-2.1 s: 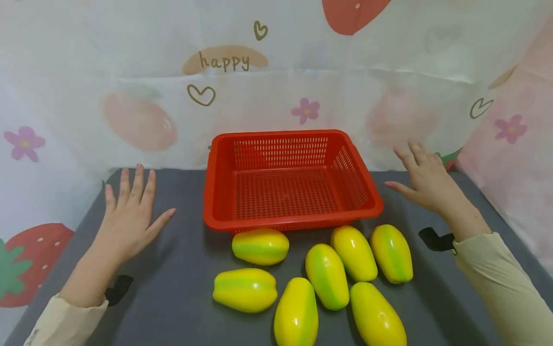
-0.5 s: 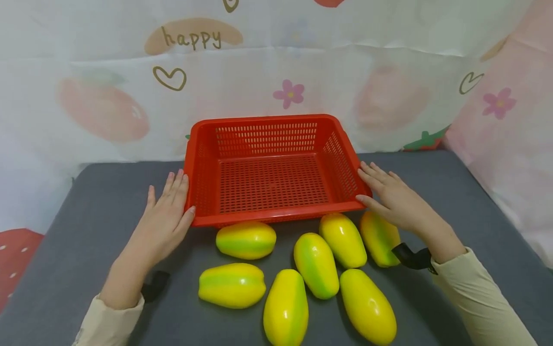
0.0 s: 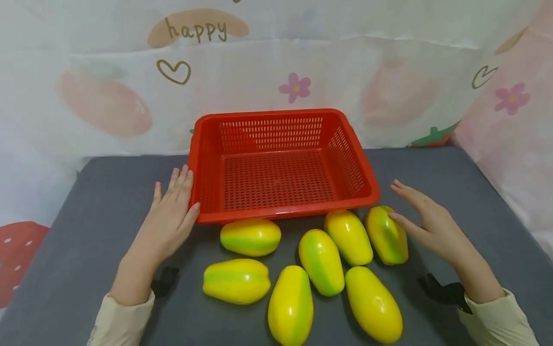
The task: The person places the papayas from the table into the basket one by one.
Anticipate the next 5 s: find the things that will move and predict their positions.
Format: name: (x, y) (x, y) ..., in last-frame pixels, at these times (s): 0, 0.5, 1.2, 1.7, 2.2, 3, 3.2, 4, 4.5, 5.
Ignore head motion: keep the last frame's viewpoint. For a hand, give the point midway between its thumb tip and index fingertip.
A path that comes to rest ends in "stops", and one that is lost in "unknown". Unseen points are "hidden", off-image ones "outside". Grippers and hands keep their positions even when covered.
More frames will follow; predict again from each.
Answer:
yellow-green papaya: (386, 235) (385, 230) (386, 225) (387, 225) (389, 223) (398, 218) (399, 218) (409, 197) (395, 182) (376, 176)
right hand: (378, 201) (370, 220) (375, 214) (376, 212) (378, 211) (387, 207) (387, 206) (399, 188) (386, 176) (366, 169)

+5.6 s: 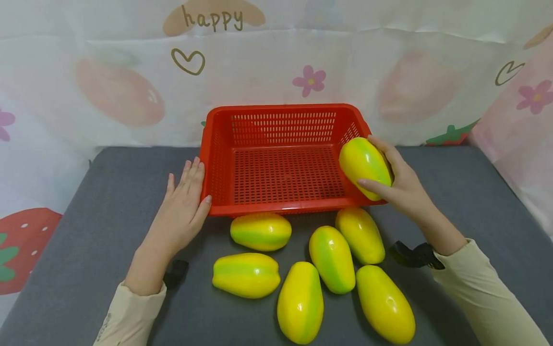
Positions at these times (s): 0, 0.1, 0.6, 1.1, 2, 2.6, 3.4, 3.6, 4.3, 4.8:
yellow-green papaya: (365, 168) (362, 167) (347, 162) (339, 165) (328, 179) (326, 184) (319, 180) stops
right hand: (355, 160) (351, 159) (335, 155) (326, 157) (322, 170) (322, 171) (350, 174) (360, 179) (389, 206) (387, 219)

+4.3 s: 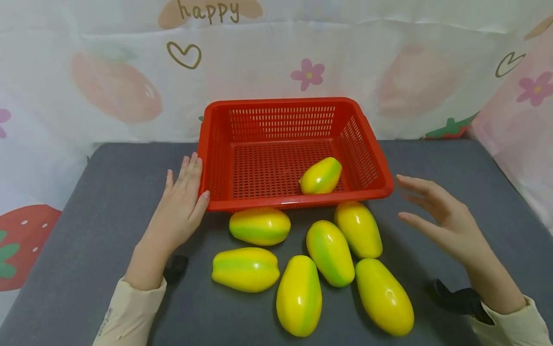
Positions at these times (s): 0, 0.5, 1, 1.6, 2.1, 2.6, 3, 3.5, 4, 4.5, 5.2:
yellow-green papaya: (359, 230) (359, 230) (359, 230) (365, 225) (366, 223) (366, 223) (366, 223) (370, 222) (380, 222) (388, 224) (387, 223)
right hand: (389, 200) (387, 213) (366, 225) (363, 220) (363, 221) (363, 220) (363, 220) (366, 219) (375, 217) (384, 220) (385, 224)

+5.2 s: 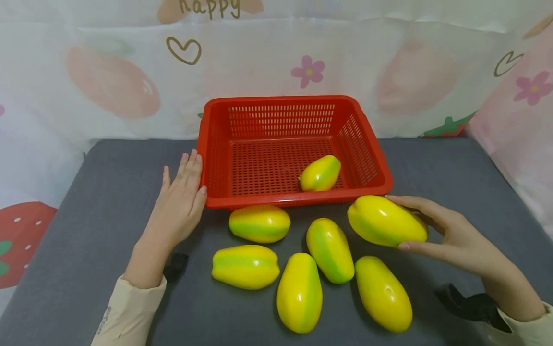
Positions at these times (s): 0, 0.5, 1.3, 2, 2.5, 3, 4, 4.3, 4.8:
yellow-green papaya: (386, 221) (360, 204) (310, 183) (278, 170) (260, 168) (248, 175) (255, 184) (263, 184) (263, 184)
right hand: (384, 222) (361, 206) (311, 184) (278, 170) (261, 168) (248, 172) (251, 180) (252, 178) (268, 174)

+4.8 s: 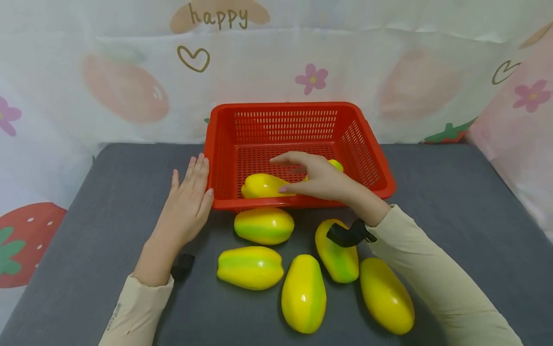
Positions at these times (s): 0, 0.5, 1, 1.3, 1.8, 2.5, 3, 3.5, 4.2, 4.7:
yellow-green papaya: (387, 296) (387, 296) (387, 296) (387, 296) (387, 296) (387, 291) (389, 283) (387, 276) (386, 261) (387, 249)
right hand: (272, 176) (303, 185) (350, 206) (363, 222) (383, 256) (380, 283) (370, 271) (369, 264) (369, 250) (371, 240)

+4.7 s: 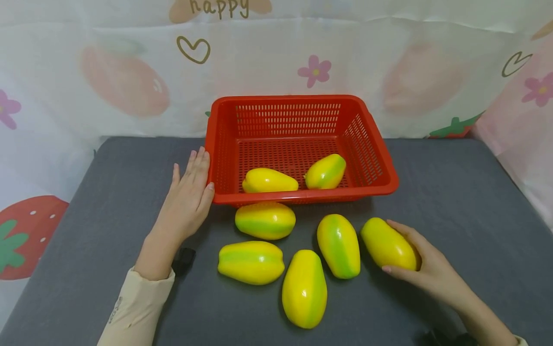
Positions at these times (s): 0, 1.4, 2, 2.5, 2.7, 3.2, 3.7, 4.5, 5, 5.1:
yellow-green papaya: (389, 246) (390, 219) (375, 201) (364, 191) (360, 186) (347, 175) (336, 163) (312, 142) (300, 131) (298, 129)
right hand: (373, 236) (376, 216) (362, 202) (352, 193) (348, 190) (336, 179) (325, 165) (302, 144) (292, 134) (290, 132)

